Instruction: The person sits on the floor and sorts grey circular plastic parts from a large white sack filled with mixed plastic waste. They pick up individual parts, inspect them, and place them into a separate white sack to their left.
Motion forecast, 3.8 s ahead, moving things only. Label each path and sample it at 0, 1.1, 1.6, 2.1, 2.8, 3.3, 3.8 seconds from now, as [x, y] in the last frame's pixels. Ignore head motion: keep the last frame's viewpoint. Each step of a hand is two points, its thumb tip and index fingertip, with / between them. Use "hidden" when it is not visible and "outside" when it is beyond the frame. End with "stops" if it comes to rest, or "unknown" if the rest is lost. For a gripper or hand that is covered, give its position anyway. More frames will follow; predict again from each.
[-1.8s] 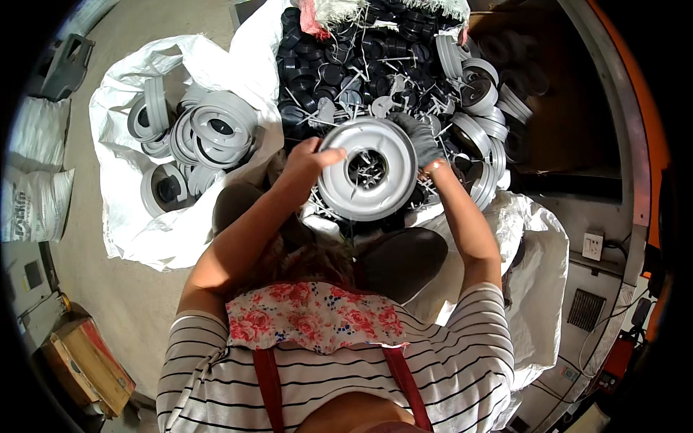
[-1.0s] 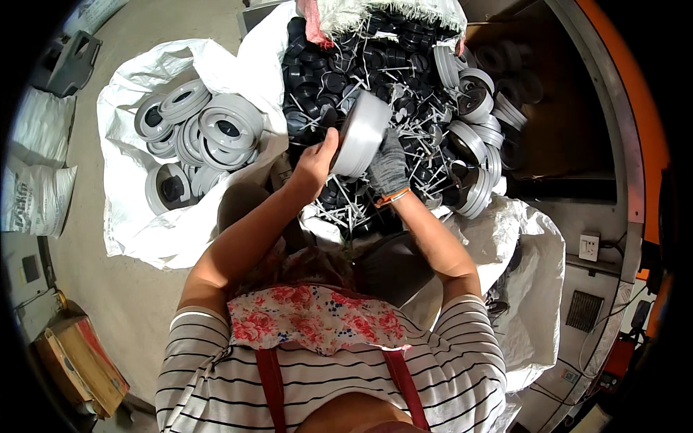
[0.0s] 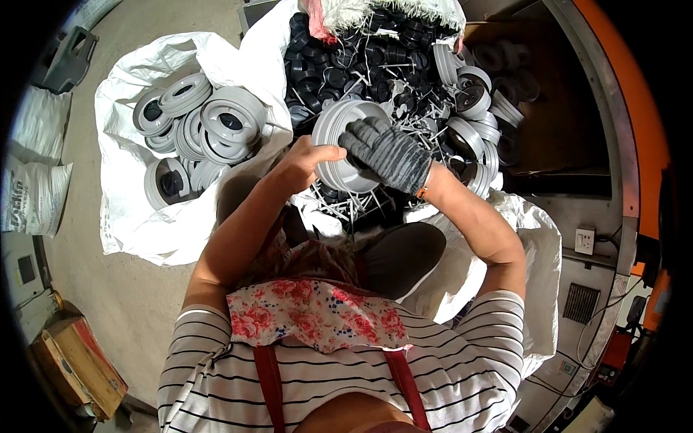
grey plastic ring lid: [351, 146] [340, 131] [172, 131] [149, 134] stops
black screw cap: [356, 145] [351, 133] [168, 133] [146, 129] stops
grey plastic ring lid: [463, 141] [463, 141] [482, 155] [406, 114] [324, 115] [351, 137] [344, 132]
black screw cap: hidden hidden hidden hidden [340, 109] [360, 141] [366, 131]
left hand: [330, 163]/[344, 153] [346, 156]/[342, 147] [299, 112]/[256, 92] [337, 125]/[342, 139] [336, 120]/[335, 114] [344, 141]/[352, 127] [353, 150]/[344, 113]
right hand: [365, 166]/[347, 139] [345, 153]/[361, 110] [456, 132]/[471, 124] [394, 152]/[397, 137] [357, 125]/[355, 110] [360, 162]/[354, 118] [353, 144]/[356, 121]

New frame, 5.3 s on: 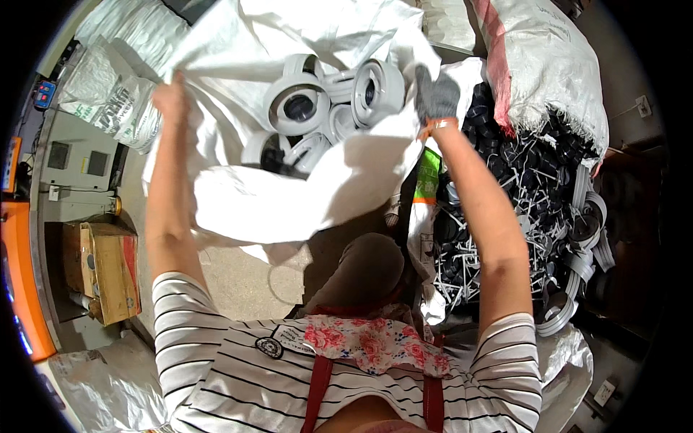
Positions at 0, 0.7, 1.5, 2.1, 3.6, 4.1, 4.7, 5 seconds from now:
white woven sack: [298, 130] [333, 136] [332, 118] stops
grey plastic ring lid: hidden hidden [588, 284] [518, 245] [472, 227] stops
grey plastic ring lid: hidden hidden hidden hidden [576, 186] [576, 186] [526, 177] [525, 183]
left hand: [178, 72]/[170, 89] [216, 112]/[214, 110] [369, 171]/[339, 143] [457, 311]/[477, 288] [443, 329]/[458, 307] [445, 335]/[460, 313] [447, 332]/[467, 311] unknown
right hand: [420, 65]/[429, 76] [448, 156]/[458, 141] [562, 281]/[585, 279] [563, 274]/[576, 258] [587, 233]/[603, 232] [587, 220]/[593, 219] [571, 250]/[580, 232] [594, 249]/[607, 257]

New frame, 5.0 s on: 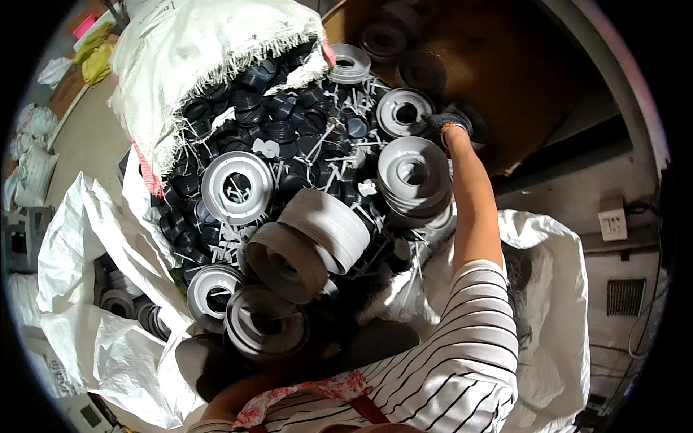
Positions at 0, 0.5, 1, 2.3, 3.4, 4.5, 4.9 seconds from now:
grey plastic ring lid: hidden hidden hidden [211, 260] [211, 260] [236, 244] [219, 239]
grey plastic ring lid: hidden hidden hidden hidden [271, 288] [259, 332] [285, 362]
grey plastic ring lid: hidden hidden hidden hidden [407, 286] [383, 323] [383, 323]
grey plastic ring lid: hidden hidden hidden hidden [272, 289] [295, 225] [378, 150]
right hand: [422, 116]/[453, 101] [380, 142]/[409, 117] [254, 210]/[264, 139] [357, 63]/[385, 55] [380, 232]/[378, 208] [295, 283]/[320, 261] [332, 291]/[345, 281]

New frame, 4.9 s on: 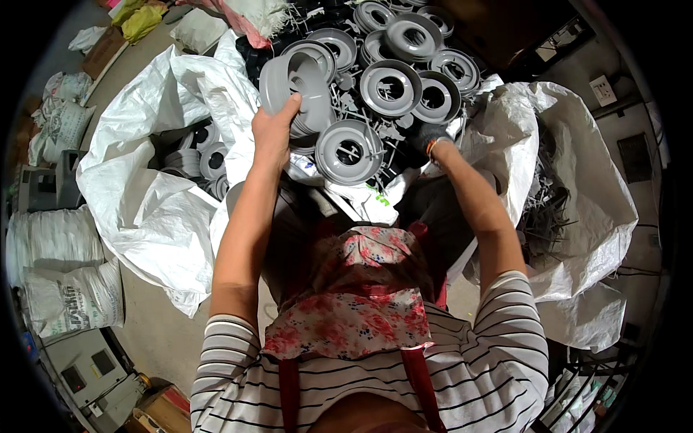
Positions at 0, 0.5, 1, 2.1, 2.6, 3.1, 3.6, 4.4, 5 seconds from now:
grey plastic ring lid: [295, 91] [301, 129] [314, 146] [337, 137] [318, 150] [178, 141] hidden hidden hidden
black screw cap: hidden [338, 118] [332, 147] hidden hidden [186, 136] hidden hidden hidden
grey plastic ring lid: [391, 88] [391, 88] [391, 88] [391, 88] [391, 88] [379, 88] [296, 111] [315, 118] [315, 129]
black screw cap: hidden hidden hidden hidden hidden hidden hidden [318, 119] [322, 137]
left hand: [277, 102]/[278, 102] [293, 132]/[301, 130] [319, 156]/[318, 150] [323, 177]/[328, 137] [325, 196]/[319, 150] [267, 143]/[237, 118] [277, 124]/[281, 120] [302, 134]/[303, 124] [311, 148]/[308, 132]
right hand: [388, 136]/[397, 133] [341, 125]/[355, 108] [327, 167]/[331, 124] [344, 154]/[347, 124] [345, 139]/[331, 136] [383, 123]/[383, 110] [372, 120]/[378, 115] [319, 140]/[324, 117] [318, 158]/[319, 115]

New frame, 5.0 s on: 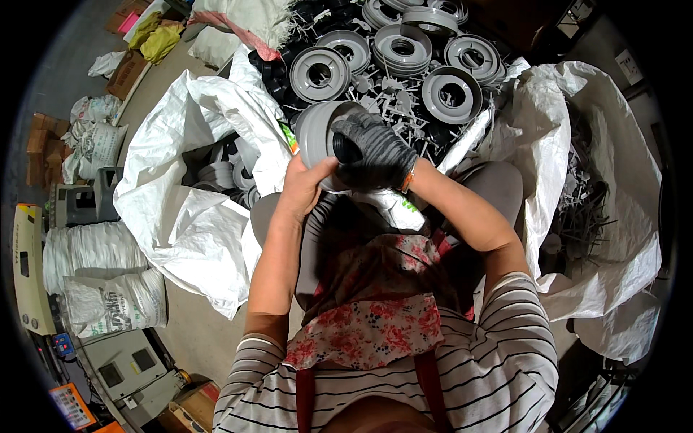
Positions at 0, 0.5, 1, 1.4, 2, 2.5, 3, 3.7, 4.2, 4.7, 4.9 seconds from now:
grey plastic ring lid: [330, 143] [349, 137] [281, 129] hidden hidden hidden hidden hidden hidden hidden hidden
grey plastic ring lid: [368, 160] [368, 160] [368, 160] [375, 151] [364, 102] [363, 127] [351, 137] [353, 145] [350, 151] [365, 130] [357, 141]
black screw cap: hidden hidden hidden hidden hidden hidden [376, 116] [362, 147] [359, 149] [293, 145] [265, 144]
grey plastic ring lid: [452, 95] [452, 95] [452, 95] [452, 95] [452, 95] [441, 114] [446, 111] stops
left hand: [334, 160]/[332, 142] [335, 191]/[332, 141] [292, 181]/[271, 148] [337, 162]/[316, 138] [335, 130]/[339, 127] [370, 153]/[368, 144] [354, 138]/[351, 128] [338, 143]/[343, 138] [334, 145]/[341, 142] [352, 185]/[345, 132] [338, 188]/[334, 138]
right hand: [343, 169]/[342, 123] [351, 151]/[338, 135] [353, 132]/[359, 119] [387, 143]/[392, 123] [398, 110]/[406, 104] [426, 131]/[431, 121] [388, 103]/[389, 96] [365, 162]/[353, 128] [353, 159]/[346, 132] [368, 113]/[349, 117] [361, 123]/[347, 123]

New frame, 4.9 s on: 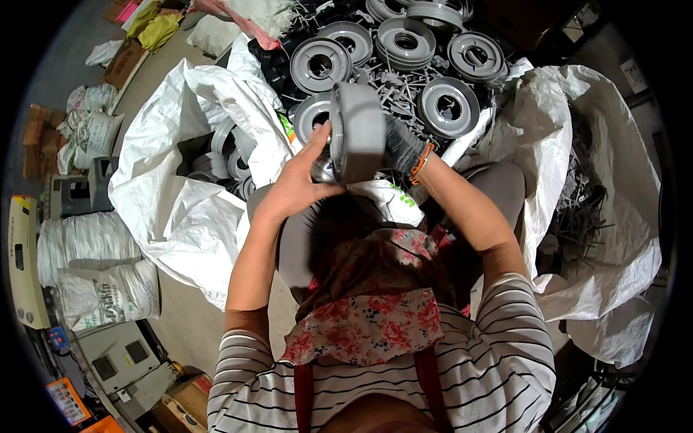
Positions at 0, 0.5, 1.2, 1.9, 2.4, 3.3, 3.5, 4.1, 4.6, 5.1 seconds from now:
grey plastic ring lid: [356, 133] [209, 129] [216, 130] stops
black screw cap: [263, 134] [193, 135] hidden hidden hidden hidden hidden hidden hidden hidden
grey plastic ring lid: [319, 120] [309, 127] [258, 94] [227, 112] [278, 108] [243, 97] [188, 119] hidden hidden hidden
grey plastic ring lid: [321, 65] [321, 65] [321, 65] [321, 65] [321, 65] [321, 65] [315, 66] [287, 102] [288, 115] [308, 122]
black screw cap: hidden hidden hidden hidden hidden hidden hidden hidden [312, 103] [317, 123]
left hand: [337, 181]/[334, 129] [232, 164]/[193, 144] [298, 122]/[292, 101] [277, 114]/[262, 114] [301, 127]/[306, 123] [294, 133]/[279, 124] [248, 125]/[224, 129] [272, 134]/[271, 126] [280, 120]/[287, 117] [289, 123]/[300, 121]
right hand: [362, 115]/[347, 115] [337, 144]/[332, 127] [343, 118]/[325, 88] [320, 136]/[329, 98] [315, 142]/[309, 110] [306, 101]/[309, 119] [307, 102]/[312, 87] [319, 76]/[322, 77] [310, 120]/[313, 85] [312, 138]/[315, 120]

